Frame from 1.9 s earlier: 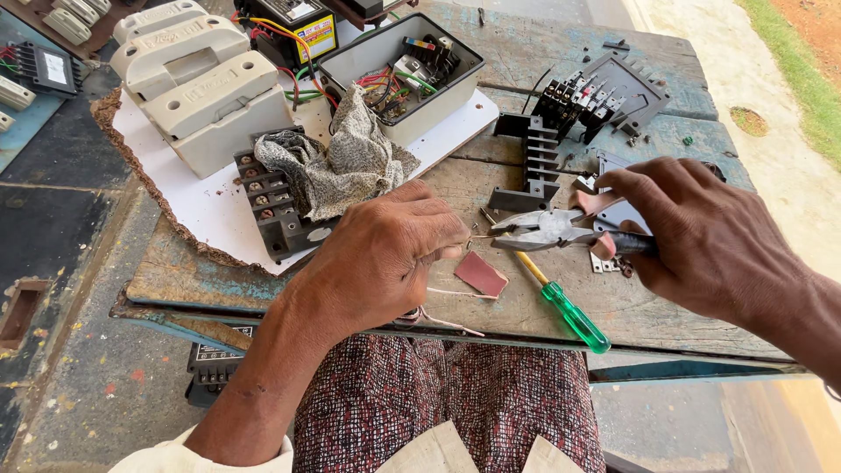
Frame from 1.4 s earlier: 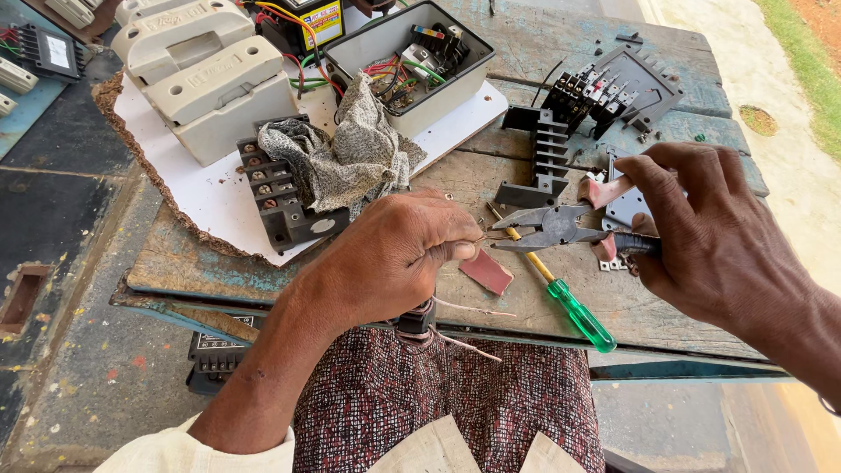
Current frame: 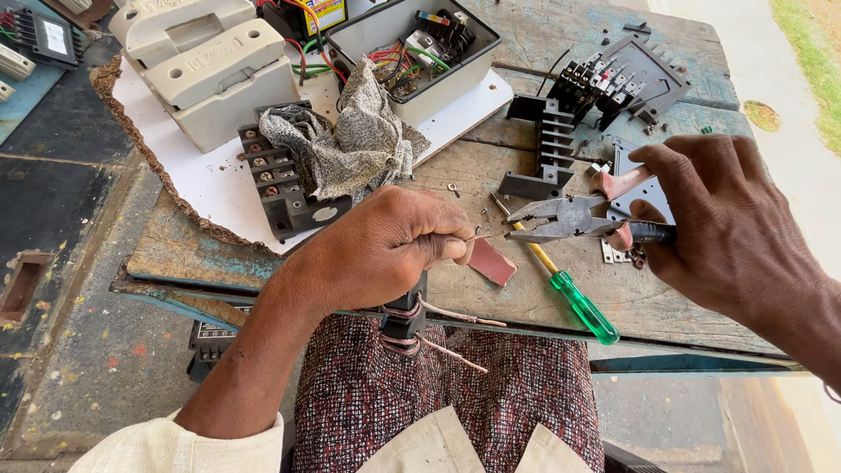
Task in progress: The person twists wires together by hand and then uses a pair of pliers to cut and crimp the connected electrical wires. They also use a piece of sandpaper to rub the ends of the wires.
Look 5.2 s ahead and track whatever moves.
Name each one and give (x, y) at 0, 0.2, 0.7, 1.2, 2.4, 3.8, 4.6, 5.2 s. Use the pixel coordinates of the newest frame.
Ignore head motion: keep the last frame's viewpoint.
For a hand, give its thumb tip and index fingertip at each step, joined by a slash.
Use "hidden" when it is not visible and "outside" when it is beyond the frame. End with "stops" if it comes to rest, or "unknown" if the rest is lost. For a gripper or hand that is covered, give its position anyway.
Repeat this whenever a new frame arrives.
pink-handled pliers: (591, 218) (585, 222) (584, 230) (589, 209) (578, 225) (577, 220) (573, 212) (570, 219)
left hand: (465, 254)/(469, 248) (466, 253)/(480, 247) (468, 256)/(481, 250) (466, 246)/(474, 246) (454, 247)/(450, 244) (462, 242)/(469, 235) (451, 242)/(461, 237) (459, 245)/(469, 236)
right hand: (627, 233)/(642, 154) (626, 224)/(641, 159) (634, 239)/(658, 191) (614, 237)/(625, 159) (611, 237)/(629, 209) (635, 245)/(637, 184) (606, 232)/(603, 167) (610, 234)/(618, 172)

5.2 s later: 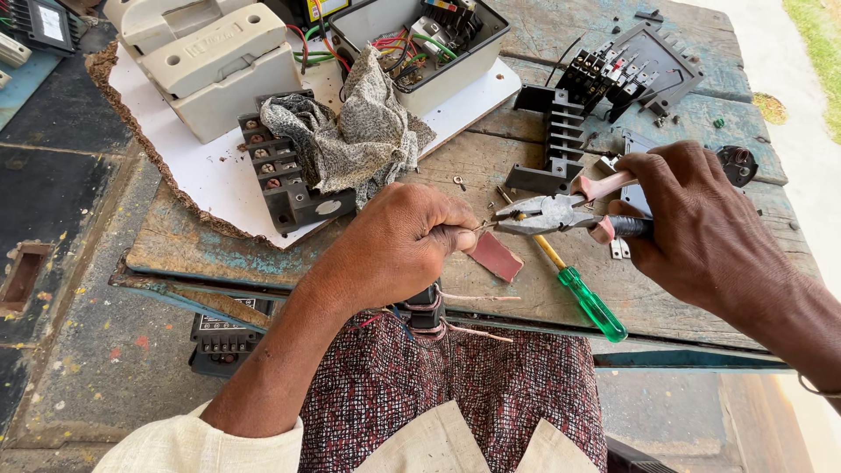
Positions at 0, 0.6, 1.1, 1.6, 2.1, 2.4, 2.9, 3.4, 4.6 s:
pink-handled pliers: (578, 214) (572, 221) (567, 232) (583, 218) (578, 231) (560, 244) (568, 226) (568, 236) (606, 235)
black coil assembly with wires: (423, 310) (423, 309) (412, 306) (410, 304) (415, 306) (420, 311) (417, 307) (416, 304) (426, 242)
left hand: (467, 240)/(477, 230) (467, 244)/(475, 238) (468, 248)/(478, 247) (465, 246)/(471, 235) (468, 245)/(478, 233) (470, 250)/(484, 242) (469, 247)/(479, 238) (470, 254)/(475, 248) (446, 169)/(452, 160)
right hand: (619, 229)/(629, 166) (637, 234)/(629, 169) (613, 239)/(619, 210) (617, 235)/(615, 171) (624, 248)/(622, 227) (599, 248)/(597, 205) (608, 239)/(606, 193) (627, 239)/(614, 208) (613, 272)/(653, 235)

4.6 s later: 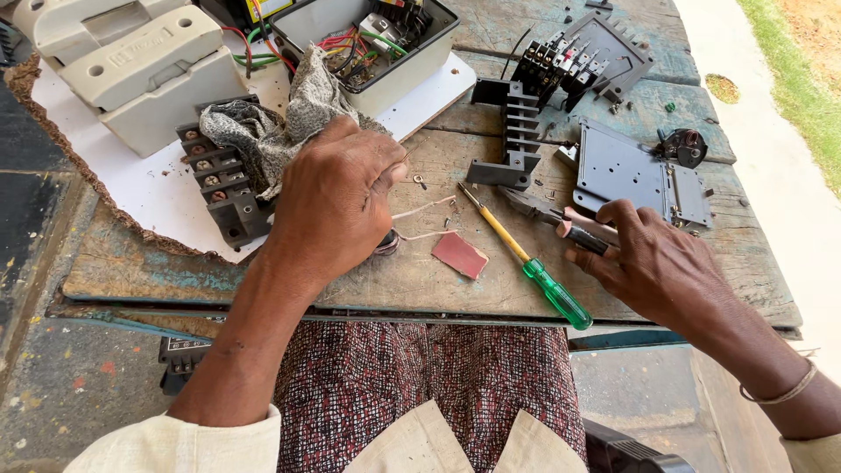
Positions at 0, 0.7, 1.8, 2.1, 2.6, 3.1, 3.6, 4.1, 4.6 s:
pink-handled pliers: (565, 222) (518, 237) stops
reddish sandpaper piece: (460, 255) (450, 252) (397, 154) (400, 161) (408, 167) (398, 169) (398, 169) (408, 155) (405, 157)
black coil assembly with wires: (384, 242) (372, 222) (380, 274) (382, 277) (385, 274) (386, 277) hidden hidden hidden
left hand: (398, 167)/(403, 158) (380, 157)/(392, 162) (392, 187)/(404, 184) (387, 189)/(406, 178) (385, 186)/(407, 176) (391, 189)/(404, 180) (391, 189)/(405, 181) (388, 197)/(404, 181) (393, 196)/(407, 178)
right hand: (574, 258)/(611, 219) (460, 267)/(471, 230) (418, 156)/(438, 158) (418, 161)/(434, 162) (420, 166)/(439, 163) (417, 164)/(437, 168) (417, 164)/(435, 165) (426, 150)/(446, 155) (423, 150)/(444, 160)

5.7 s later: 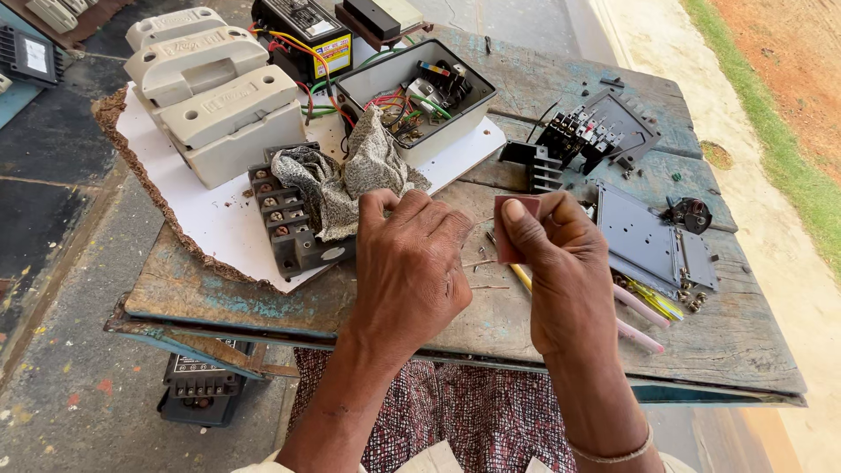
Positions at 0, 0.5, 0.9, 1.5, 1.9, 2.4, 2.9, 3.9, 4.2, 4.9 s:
reddish sandpaper piece: (516, 223) (506, 220) (505, 215) (511, 224) (495, 221) (507, 212) (541, 194) (507, 245) stops
black coil assembly with wires: hidden hidden hidden hidden hidden hidden (462, 285) (455, 324) (460, 327) hidden
left hand: (444, 250)/(466, 227) (449, 247)/(469, 228) (454, 253)/(471, 239) (466, 247)/(478, 238) (459, 260)/(474, 239) (464, 259)/(481, 240) (451, 258)/(473, 235) (468, 240)/(476, 229) (467, 245)/(477, 231) (451, 251)/(475, 231)
right hand: (514, 206)/(515, 219) (502, 205)/(512, 213) (497, 197)/(505, 208) (500, 209)/(515, 212) (489, 205)/(514, 181) (485, 201)/(515, 169) (567, 227)/(537, 195) (514, 238)/(498, 219) (519, 234)/(500, 215) (522, 238)/(507, 207)

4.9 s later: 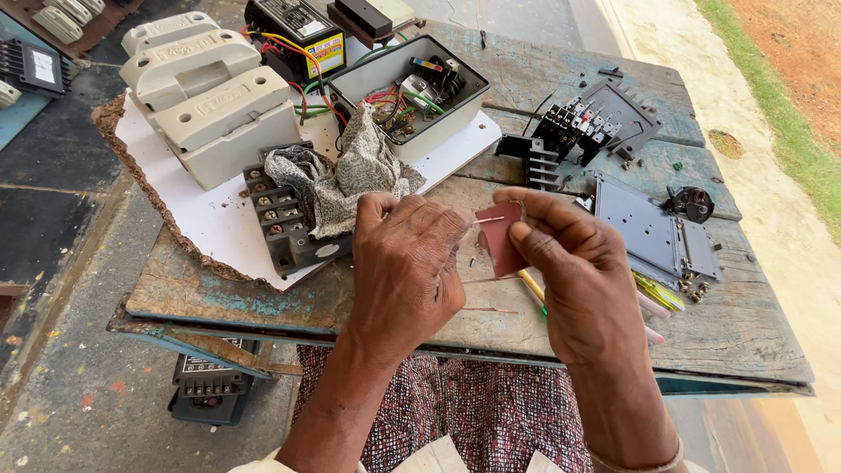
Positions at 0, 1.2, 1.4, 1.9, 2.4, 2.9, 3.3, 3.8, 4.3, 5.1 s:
reddish sandpaper piece: (503, 236) (504, 239) (506, 244) (504, 248) (505, 245) (509, 242) (513, 245) (544, 206) (485, 194) (484, 196)
black coil assembly with wires: hidden (449, 326) (450, 328) (447, 333) (446, 336) (446, 335) (446, 337) (440, 323) (446, 328) (470, 333)
left hand: (444, 244)/(466, 222) (455, 244)/(472, 230) (467, 237)/(481, 225) (470, 235)/(476, 229) (468, 238)/(476, 232) (468, 236)/(473, 233) (469, 234)/(476, 232) (456, 221)/(465, 223) (464, 221)/(481, 216) (466, 218)/(466, 221)
right hand: (514, 229)/(500, 198) (521, 228)/(503, 214) (516, 232)/(497, 220) (512, 239)/(496, 222) (518, 239)/(501, 223) (525, 243)/(511, 225) (527, 239)/(513, 221) (582, 229)/(555, 210) (487, 212)/(493, 190) (483, 215)/(505, 213)

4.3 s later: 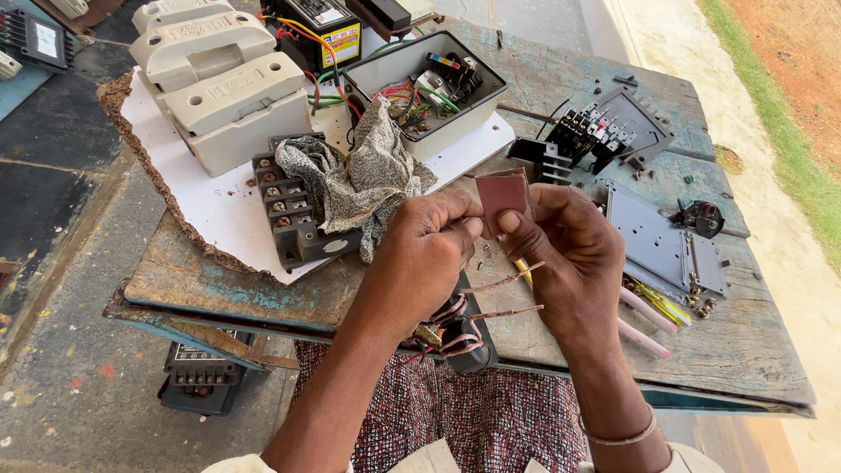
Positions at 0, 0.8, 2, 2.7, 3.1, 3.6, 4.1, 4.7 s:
reddish sandpaper piece: (503, 201) (503, 203) (529, 191) (532, 189) (523, 209) (527, 210) (529, 208) (576, 191)
black coil assembly with wires: (456, 335) (481, 341) (502, 347) stops
left hand: (480, 226)/(497, 223) (482, 223)/(483, 227) (491, 235)/(493, 235) (491, 235)/(491, 231) (488, 234)/(488, 219) (487, 235)/(490, 222) (495, 234)/(495, 232) (494, 237)/(492, 230)
right hand: (505, 219)/(512, 197) (500, 222)/(523, 221) (517, 207)/(535, 215) (522, 212)/(543, 217) (505, 221)/(535, 230) (507, 222)/(527, 227) (509, 218)/(532, 225) (563, 210)/(577, 217)

